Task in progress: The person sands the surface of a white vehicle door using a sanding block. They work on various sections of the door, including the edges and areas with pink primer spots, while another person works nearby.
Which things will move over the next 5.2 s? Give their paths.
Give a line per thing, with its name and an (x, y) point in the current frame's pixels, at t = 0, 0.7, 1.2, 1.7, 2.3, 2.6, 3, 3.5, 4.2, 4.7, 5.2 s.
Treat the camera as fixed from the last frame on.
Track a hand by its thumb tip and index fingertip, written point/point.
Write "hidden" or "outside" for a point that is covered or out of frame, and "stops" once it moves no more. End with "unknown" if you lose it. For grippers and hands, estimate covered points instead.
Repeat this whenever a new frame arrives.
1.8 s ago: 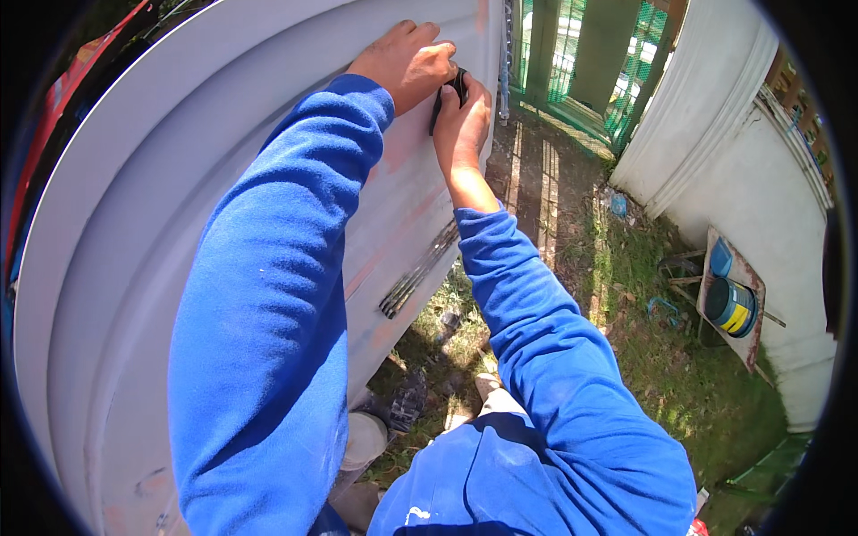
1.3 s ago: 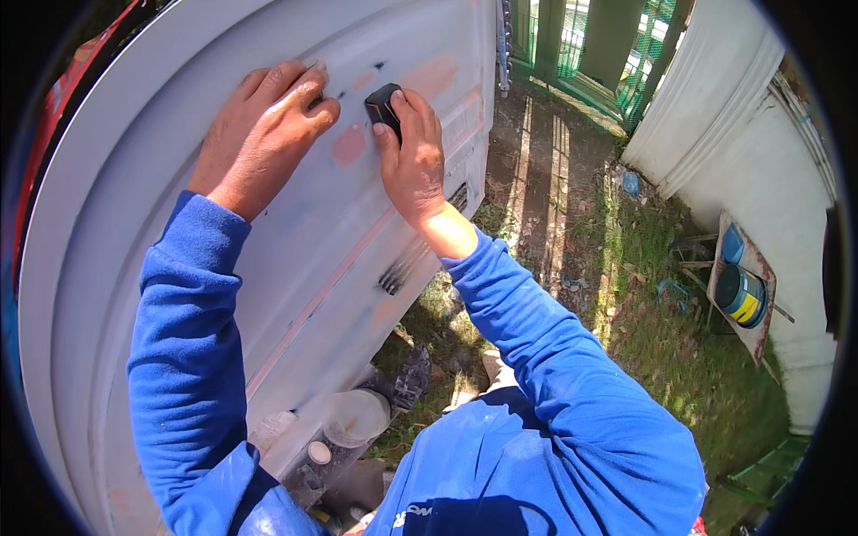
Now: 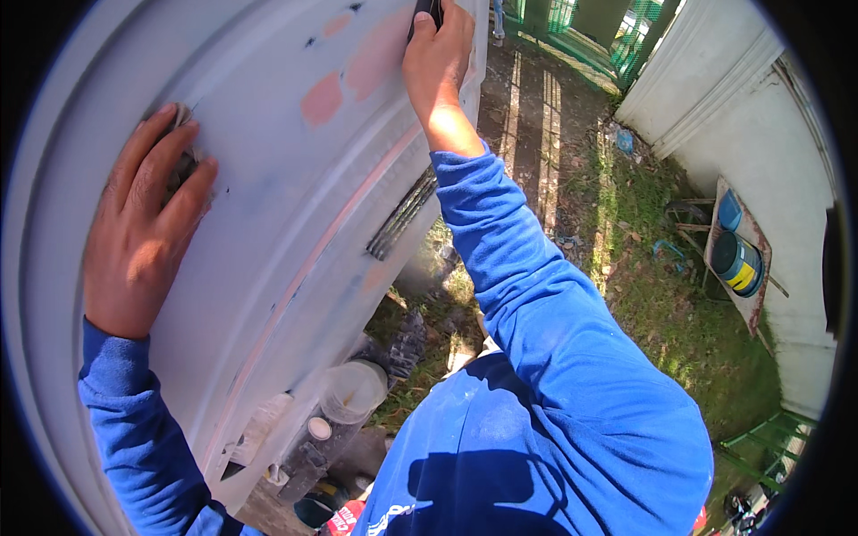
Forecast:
black sanding block with sandpaper: (426, 13) (422, 7) (347, 79) (380, 65) (442, 13) (512, 241) (543, 286) (425, 322) (450, 313) (437, 305) (428, 317)
small crumpled grey rag: (180, 158) (179, 164) (185, 156) (174, 168) (343, 30) hidden hidden hidden hidden (437, 345) (433, 359)
left hand: (184, 200)/(193, 171) (184, 202)/(193, 172) (186, 196)/(196, 166) (181, 211)/(194, 172) (325, 76)/(345, 63) (436, 24)/(445, 19) (383, 143)/(390, 145) (415, 346)/(404, 338) (428, 346)/(418, 327) (425, 330)/(435, 323) (425, 340)/(431, 328)
right hand: (417, 17)/outside outside (330, 102)/(359, 64) (371, 88)/(393, 57) (434, 15)/(456, 5) (513, 242)/(520, 224) (543, 284)/(549, 267) (418, 310)/(412, 317) (448, 295)/(442, 303) (447, 332)/(429, 303) (443, 344)/(422, 317)

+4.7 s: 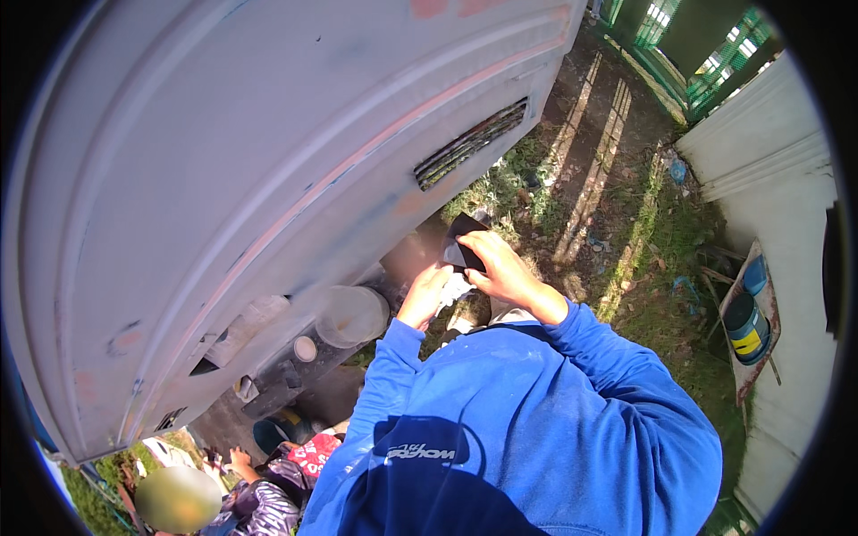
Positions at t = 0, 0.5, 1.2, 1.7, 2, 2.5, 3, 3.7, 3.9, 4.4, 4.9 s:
black sanding block with sandpaper: (468, 245) (455, 254) (424, 290) (558, 311) (573, 392) (551, 305) (498, 143) outside outside (411, 30) (410, 16)
small crumpled grey rag: (454, 287) (447, 300) (429, 323) hidden hidden hidden (402, 66) outside outside outside outside
left hand: (448, 267)/(459, 264) (445, 276)/(453, 268) (426, 297)/(438, 300) (350, 324)/(347, 321) (369, 327)/(369, 322) (360, 303)/(359, 303) (430, 89)/(417, 49) outside outside outside outside
right hand: (471, 274)/(462, 239) (463, 285)/(452, 250) (432, 298)/(422, 283) (551, 307)/(559, 306) (570, 389)/(576, 392) (544, 309)/(554, 304) (491, 151)/(505, 131) outside (421, 16)/outside (402, 49)/(423, 20) (400, 35)/(426, 5)

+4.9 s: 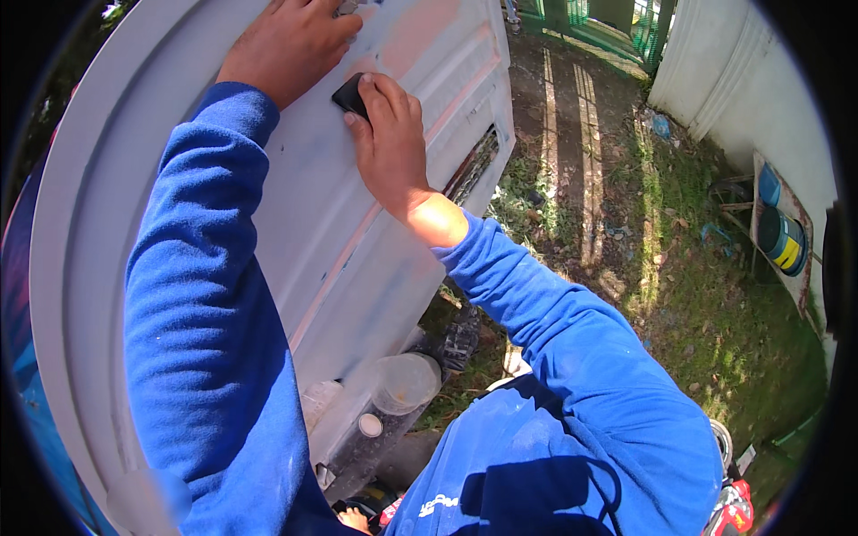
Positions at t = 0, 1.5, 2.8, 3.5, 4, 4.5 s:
black sanding block with sandpaper: (353, 96) (359, 95) (557, 179) (369, 122) (376, 114) (357, 88)
small crumpled grey rag: (349, 7) (344, 22) (577, 201) (325, 65) hidden hidden
left hand: (338, 39)/(336, 28) (329, 50)/(334, 36) (547, 182)/(548, 181) (388, 117)/(339, 126) (380, 109)/(349, 104) (368, 82)/(331, 90)
right hand: (352, 117)/(362, 82) (352, 107)/(370, 73) (584, 196)/(564, 172) (378, 47)/(345, 60) (360, 75)/(338, 77) (641, 153)/(641, 151)

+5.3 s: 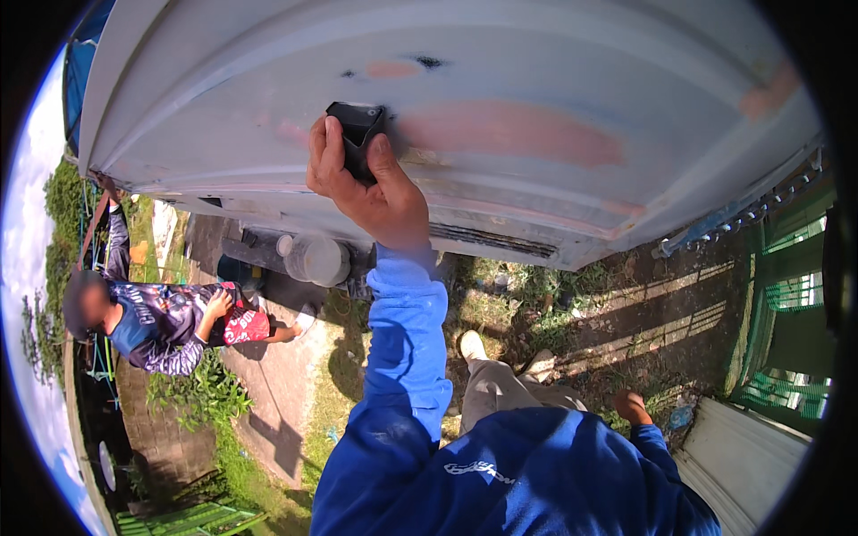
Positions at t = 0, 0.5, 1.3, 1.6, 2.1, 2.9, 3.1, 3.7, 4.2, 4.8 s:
black sanding block with sandpaper: (357, 134) (395, 153) (386, 154) (382, 153) (370, 163) (321, 159) (330, 150) (399, 141) (419, 161) (390, 153)
left hand: (378, 138)/(326, 122) (411, 165)/(374, 139) (405, 157)/(361, 137) (392, 151)/(345, 142) (372, 151)/(325, 149) (363, 151)/(322, 152) (357, 144)/(315, 145) (420, 147)/(370, 123) (426, 160)/(375, 139) (411, 156)/(364, 136)
right hand: (614, 401)/(619, 399) (613, 403)/(617, 402) (614, 403)/(619, 403) (613, 400)/(616, 401) (612, 402)/(615, 403) (616, 396)/(618, 398) (608, 403)/(611, 404) (603, 410)/(607, 405) (608, 397)/(610, 400) (567, 364)/(568, 343)

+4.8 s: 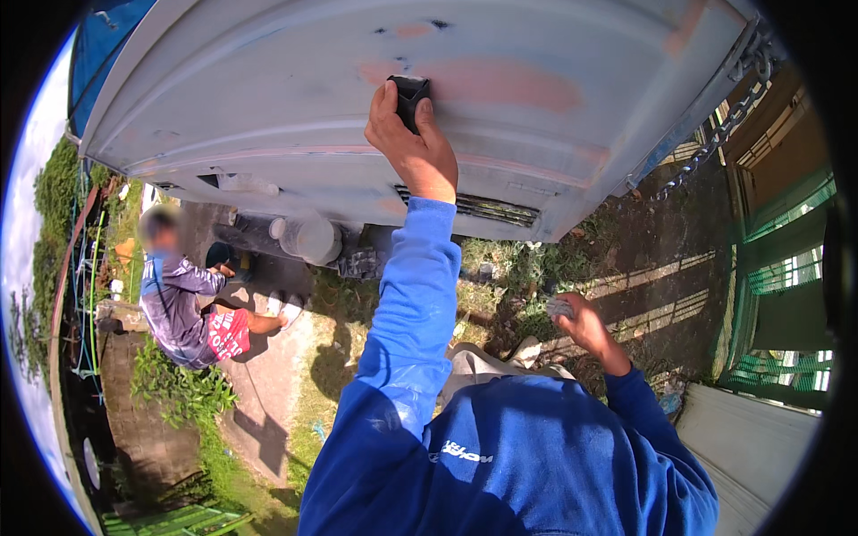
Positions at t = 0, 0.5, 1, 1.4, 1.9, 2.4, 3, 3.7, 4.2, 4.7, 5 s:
black sanding block with sandpaper: (409, 99) (354, 366) (327, 324) (337, 316) (324, 294) (338, 230) (430, 357) (412, 378) (312, 72) (346, 68) (365, 63)
small crumpled grey rag: (559, 308) (449, 282) (331, 253) (386, 202) hidden hidden hidden (283, 191) (282, 34) (277, 37) (288, 38)
left hand: (425, 103)/(389, 84) (355, 367)/(344, 355) (312, 314)/(325, 299) (324, 298)/(347, 284) (315, 278)/(332, 270) (344, 231)/(347, 229) (325, 238)/(327, 232) (285, 205)/(293, 186) (273, 49)/(285, 40) (271, 57)/(278, 46) (276, 53)/(288, 46)
right hand: (556, 320)/(556, 302) (431, 52)/(382, 26) (331, 270)/(330, 254) (380, 204)/(411, 168) (383, 133)/(432, 88) (330, 239)/(348, 234) (422, 357)/(438, 352) (407, 381)/(420, 382) (303, 85)/(300, 68) (343, 77)/(354, 62) (357, 68)/(369, 56)

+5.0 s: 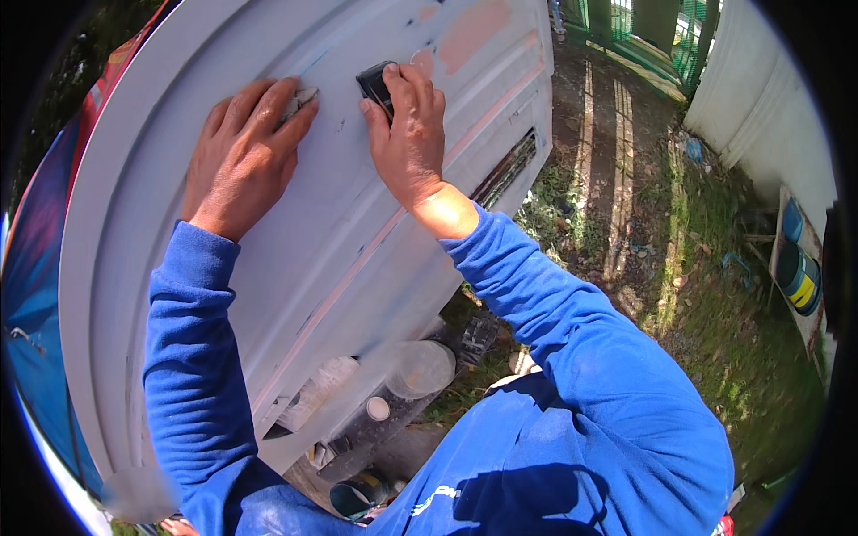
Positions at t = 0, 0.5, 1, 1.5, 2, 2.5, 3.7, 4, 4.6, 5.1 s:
black sanding block with sandpaper: (378, 88) (346, 83) (329, 136) (332, 160) (351, 109) (360, 110) (654, 265) (670, 288) (652, 278) (645, 283)
small crumpled grey rag: (296, 103) (280, 118) (282, 121) (283, 121) (285, 117) (285, 116) (389, 152) (391, 168) (402, 169) (411, 171)
left hand: (284, 139)/(306, 106) (275, 157)/(294, 119) (274, 155)/(296, 115) (269, 153)/(301, 112) (270, 149)/(302, 109) (272, 150)/(301, 113) (399, 150)/(316, 152) (398, 162)/(320, 159) (393, 156)/(315, 148) (417, 153)/(355, 131)
right hand: (367, 108)/(385, 71) (339, 109)/(349, 68) (331, 154)/(326, 117) (337, 168)/(333, 132) (353, 134)/(351, 97) (350, 128)/(367, 90) (651, 270)/(657, 256) (668, 290)/(673, 282) (649, 284)/(650, 271) (642, 284)/(644, 280)

